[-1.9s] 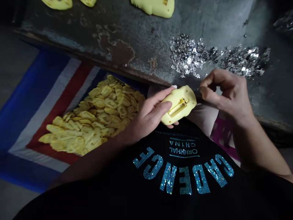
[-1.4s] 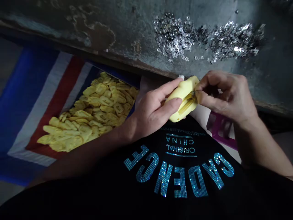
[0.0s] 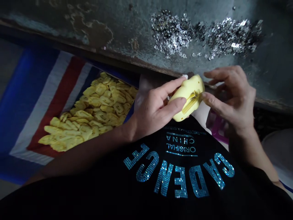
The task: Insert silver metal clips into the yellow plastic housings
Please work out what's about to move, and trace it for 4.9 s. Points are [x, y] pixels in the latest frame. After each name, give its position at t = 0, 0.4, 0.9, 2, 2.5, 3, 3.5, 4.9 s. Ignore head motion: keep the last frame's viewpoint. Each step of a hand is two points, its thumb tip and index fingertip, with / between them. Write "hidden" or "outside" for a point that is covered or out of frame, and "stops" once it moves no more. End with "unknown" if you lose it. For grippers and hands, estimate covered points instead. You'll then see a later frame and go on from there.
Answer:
yellow plastic housing: [188, 98] [193, 97] [213, 114] hidden hidden hidden hidden hidden
yellow plastic housing: outside outside outside outside [161, 88] [178, 93] [176, 92] [184, 87]
silver metal clip: hidden hidden hidden hidden hidden [201, 60] [202, 60] [205, 82]
left hand: [192, 97]/[190, 78] [203, 112]/[202, 84] [212, 151]/[223, 103] [108, 99]/[105, 94] [153, 77]/[157, 86] [176, 81]/[177, 86] [172, 80]/[175, 82] [181, 86]/[182, 84]
right hand: [198, 95]/[200, 81] [192, 99]/[197, 80] [216, 113]/[224, 88] outside [169, 102]/[167, 71] [210, 62]/[204, 59] [209, 62]/[204, 63] [208, 89]/[201, 88]

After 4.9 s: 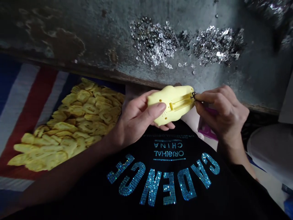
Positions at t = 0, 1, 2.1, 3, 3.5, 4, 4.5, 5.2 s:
yellow plastic housing: [171, 105] [167, 108] [200, 130] [210, 143] [206, 147] [186, 116] [167, 109] [158, 95]
left hand: [169, 103]/[170, 97] [171, 105]/[172, 99] [180, 168]/[198, 104] [187, 176]/[210, 110] [191, 174]/[211, 121] [184, 106]/[176, 104] [170, 135]/[163, 84] [157, 97]/[154, 82]
right hand: [196, 102]/[190, 102] [196, 103]/[185, 98] [196, 114]/[207, 103] [207, 119]/[213, 107] [206, 125]/[216, 109] [189, 123]/[194, 98] [180, 105]/[179, 100] [195, 74]/[194, 77]

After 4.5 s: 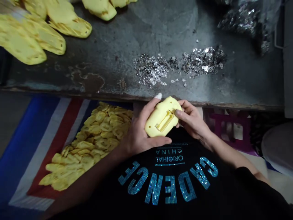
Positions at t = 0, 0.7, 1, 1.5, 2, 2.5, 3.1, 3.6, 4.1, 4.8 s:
yellow plastic housing: [163, 117] [157, 109] [164, 111] [171, 119] [171, 119] [172, 119] [169, 118] [168, 117] [173, 118] [182, 118]
silver metal clip: hidden [187, 87] [189, 90] [186, 114] [183, 117] [183, 116] [181, 113] [180, 111] [183, 112] hidden
left hand: [170, 140]/[161, 98] [156, 108]/[155, 97] [163, 111]/[161, 97] [168, 118]/[169, 101] [168, 118]/[169, 102] [171, 123]/[169, 104] [168, 120]/[169, 104] [161, 113]/[166, 100] [168, 115]/[170, 100] [180, 123]/[181, 103]
right hand: [175, 113]/[176, 109] [188, 85]/[188, 88] [189, 89]/[190, 93] [183, 117]/[190, 118] [181, 117]/[189, 120] [180, 118]/[188, 119] [178, 118]/[185, 118] [189, 120]/[177, 116] [192, 117]/[182, 114] [195, 118]/[195, 108]

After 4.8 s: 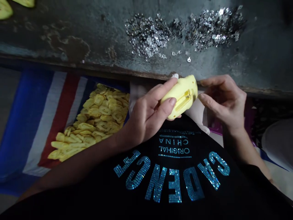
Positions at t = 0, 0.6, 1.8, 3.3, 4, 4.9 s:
yellow plastic housing: [180, 97] [186, 94] [190, 102] hidden hidden hidden
yellow plastic housing: hidden hidden hidden [195, 63] [159, 66] [174, 95]
silver metal clip: hidden hidden hidden hidden [196, 73] [188, 87]
left hand: [177, 101]/[180, 79] [184, 112]/[195, 82] [180, 141]/[188, 94] [182, 88]/[195, 67] [149, 81]/[150, 57] [166, 108]/[171, 75]
right hand: [196, 98]/[198, 86] [183, 103]/[189, 80] [190, 101]/[202, 70] [218, 65]/[218, 58] [197, 73]/[199, 78] [185, 87]/[194, 96]

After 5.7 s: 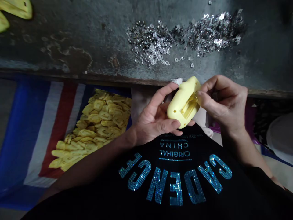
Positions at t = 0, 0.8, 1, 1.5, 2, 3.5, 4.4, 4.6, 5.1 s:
yellow plastic housing: [185, 102] [185, 102] [189, 103] [205, 110] [166, 97] [168, 90] [166, 99] [165, 98] [182, 97]
silver metal clip: hidden hidden hidden hidden hidden [198, 80] [180, 92] [181, 90] hidden
left hand: [185, 123]/[179, 82] [183, 126]/[178, 84] [188, 135]/[187, 93] [200, 148]/[207, 106] [166, 133]/[154, 79] [155, 104]/[158, 75] [159, 112]/[165, 79] [156, 107]/[164, 78] [183, 133]/[179, 85]
right hand: [192, 92]/[202, 100] [196, 96]/[196, 87] [190, 102]/[194, 84] [205, 110]/[217, 85] [181, 89]/[182, 72] [198, 81]/[198, 84] [185, 98]/[175, 99] [188, 98]/[176, 96] [183, 100]/[183, 77]

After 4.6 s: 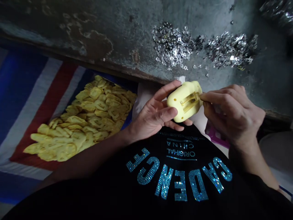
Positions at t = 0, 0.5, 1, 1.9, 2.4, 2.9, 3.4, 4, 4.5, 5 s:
yellow plastic housing: [185, 101] [199, 103] [223, 122] hidden hidden hidden hidden hidden hidden hidden
yellow plastic housing: hidden hidden hidden outside outside [135, 2] [156, 53] [185, 124] [187, 123] [190, 112]
left hand: [179, 109]/[184, 82] [196, 137]/[199, 92] [216, 158]/[225, 113] unknown
right hand: [203, 105]/[194, 101] [200, 106]/[201, 84] [218, 121]/[234, 93] outside outside [241, 64]/[240, 69] [226, 80]/[221, 78] [207, 111]/[204, 100] [226, 83]/[223, 79] [223, 83]/[222, 84]

